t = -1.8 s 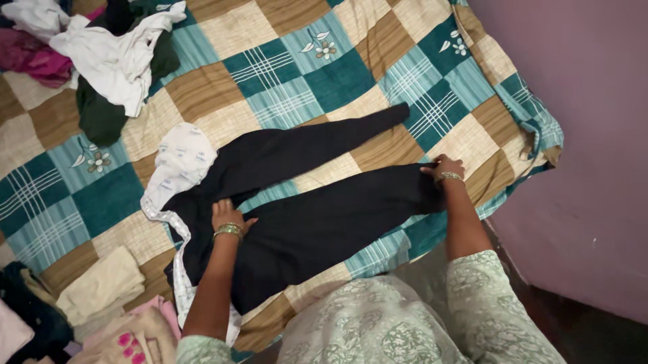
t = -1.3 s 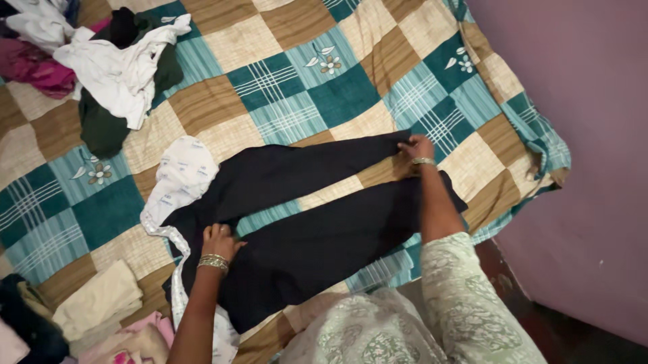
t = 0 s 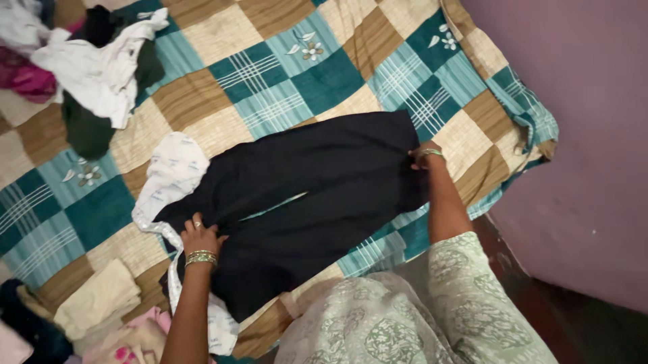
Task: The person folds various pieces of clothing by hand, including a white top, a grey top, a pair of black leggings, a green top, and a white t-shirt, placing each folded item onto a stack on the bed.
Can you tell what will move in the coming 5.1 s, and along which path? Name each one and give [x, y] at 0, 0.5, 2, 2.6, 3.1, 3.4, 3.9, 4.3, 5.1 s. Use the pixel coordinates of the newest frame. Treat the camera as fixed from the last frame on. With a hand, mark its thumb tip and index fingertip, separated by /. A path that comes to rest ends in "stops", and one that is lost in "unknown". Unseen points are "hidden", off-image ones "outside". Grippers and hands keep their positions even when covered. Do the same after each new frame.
black trousers with white lining: [294, 197] [216, 191] [322, 214] [319, 214] [312, 210] [312, 210] [312, 210] [320, 210] [280, 217]
left hand: [227, 237]/[216, 230] [28, 226]/[33, 227] [244, 237]/[207, 249] [179, 230]/[179, 230] [265, 217]/[247, 200] [225, 243]/[189, 240] [222, 214]/[197, 200] [256, 262]/[261, 286] [293, 204]/[302, 205]
right hand: [405, 158]/[414, 149] [394, 84]/[400, 89] [384, 169]/[394, 149] [379, 171]/[388, 153] [313, 206]/[313, 185] [358, 181]/[363, 160] [384, 170]/[399, 147] [455, 152]/[468, 151] [318, 218]/[323, 194]

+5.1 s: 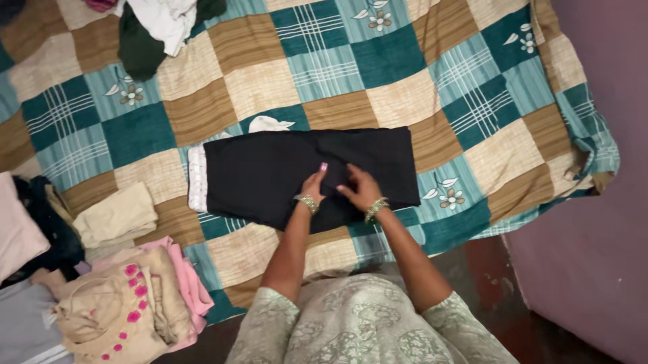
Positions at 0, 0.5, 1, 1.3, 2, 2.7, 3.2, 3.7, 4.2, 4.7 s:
black trousers with white lining: [309, 174] [310, 174] [261, 174] [272, 176] [264, 181] outside [30, 320] [7, 331] stops
dark green top: [142, 51] [142, 51] [142, 51] [142, 51] [142, 51] [142, 51] [142, 51] [142, 51] [142, 51] [114, 31]
white camisole top: [167, 20] [167, 20] [167, 20] [167, 20] [167, 20] [167, 20] [167, 20] [167, 20] [167, 20] outside
left hand: [322, 166]/[328, 170] [367, 212]/[338, 172] [291, 196]/[297, 191] [240, 186]/[242, 182] [220, 180]/[210, 187] outside [86, 355]/[91, 348] [29, 325]/outside [43, 254]/outside [163, 152]/[134, 142]
right hand: [345, 186]/[355, 164] [398, 155]/[405, 146] [273, 166]/[283, 142] [317, 168]/[331, 159] [294, 184]/[296, 169] outside [42, 260]/[21, 255] [117, 221]/[108, 208] [171, 110]/[157, 97] [122, 34]/[121, 20]

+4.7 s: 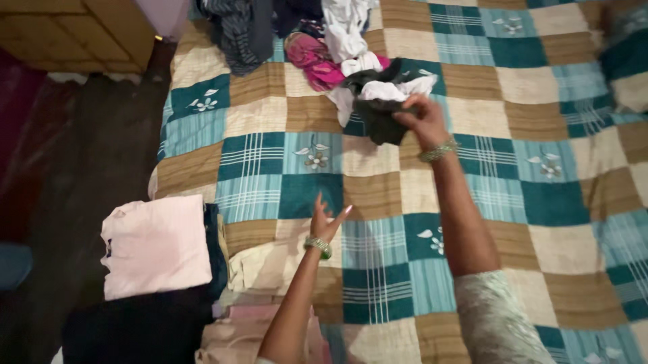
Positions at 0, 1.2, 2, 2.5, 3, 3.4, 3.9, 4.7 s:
dark green top: [385, 113] [476, 259] [593, 286] [544, 285] [628, 229] [548, 216] [490, 195] [487, 210]
white camisole top: [390, 89] [387, 218] [435, 233] [465, 192] stops
left hand: [349, 212]/[316, 192] [469, 330]/[446, 302] [414, 245]/[401, 245] [455, 223]/[453, 221] [550, 147]/[547, 149] [477, 102]/[483, 91] [407, 255]/[370, 248] [349, 262]/[350, 257]
right hand: [395, 118]/[404, 110] [589, 308]/[574, 303] outside outside/[634, 300] outside outside/[643, 339] [535, 286]/[542, 282] [602, 288]/[607, 295]

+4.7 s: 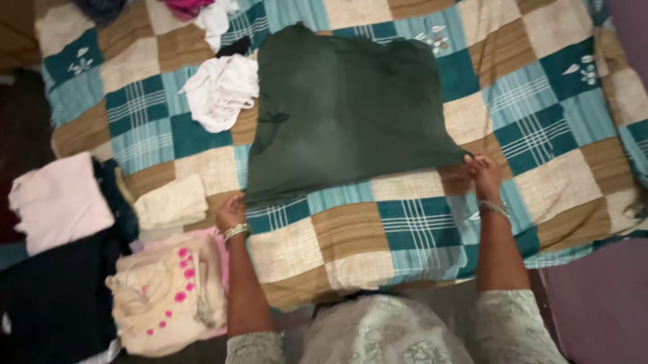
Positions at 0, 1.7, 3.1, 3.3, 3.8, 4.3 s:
dark green top: [349, 111] [302, 2] [352, 160] [351, 159] [349, 166] [352, 170]
left hand: [241, 195]/[240, 190] outside [275, 200]/[257, 203] [271, 200]/[254, 203] [284, 204]/[260, 194] [277, 139]/[252, 130]

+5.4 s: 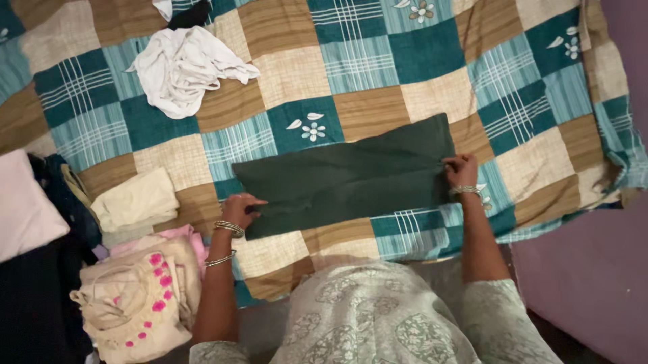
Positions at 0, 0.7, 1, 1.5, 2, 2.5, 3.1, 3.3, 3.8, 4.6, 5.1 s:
dark green top: [349, 182] [344, 179] [316, 184] [319, 181] [285, 183] [278, 192] [194, 241] [145, 274] outside outside outside
white camisole top: [187, 69] [187, 69] [187, 69] [187, 69] [187, 69] [187, 69] [187, 69] [187, 69] [187, 69] [163, 78] [197, 155]
left hand: [255, 212]/[264, 200] [313, 192]/[297, 173] [317, 176]/[325, 172] [337, 187]/[323, 174] [232, 195]/[248, 196] [261, 210]/[260, 204] [161, 278]/[153, 259] [99, 314]/[100, 294] outside outside [180, 153]/[187, 151]
right hand: [443, 158]/[451, 150] [428, 146]/[438, 140] [354, 170]/[359, 159] [372, 168]/[389, 153] [275, 196]/[278, 165] [299, 183]/[303, 179] [229, 224]/[221, 213] [169, 249]/[162, 241] outside [158, 122]/[149, 94] [202, 213]/[204, 198]

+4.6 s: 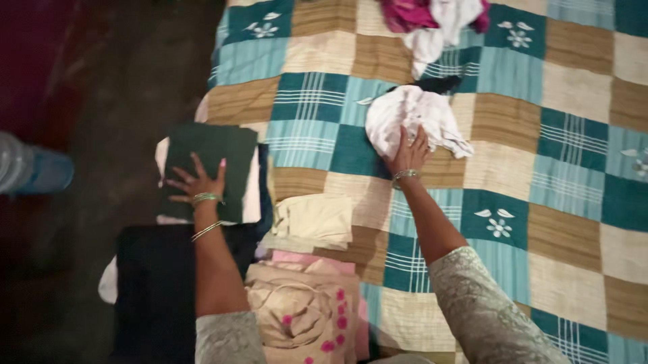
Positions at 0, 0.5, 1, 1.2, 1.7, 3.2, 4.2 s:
white camisole top: [413, 121] [408, 198] [483, 277] [502, 267] [537, 252] [512, 288] [525, 290]
left hand: [225, 162]/[191, 154] [395, 190]/[389, 187] [497, 250]/[515, 253] [474, 222]/[467, 223] [482, 272]/[463, 271] [479, 277]/[460, 265] [456, 278]/[456, 267]
right hand: [386, 153]/[401, 130] [396, 256]/[402, 242] [533, 268]/[497, 258] [606, 273]/[584, 265] [627, 325]/[622, 313] [558, 315]/[581, 323] [592, 346]/[602, 341]

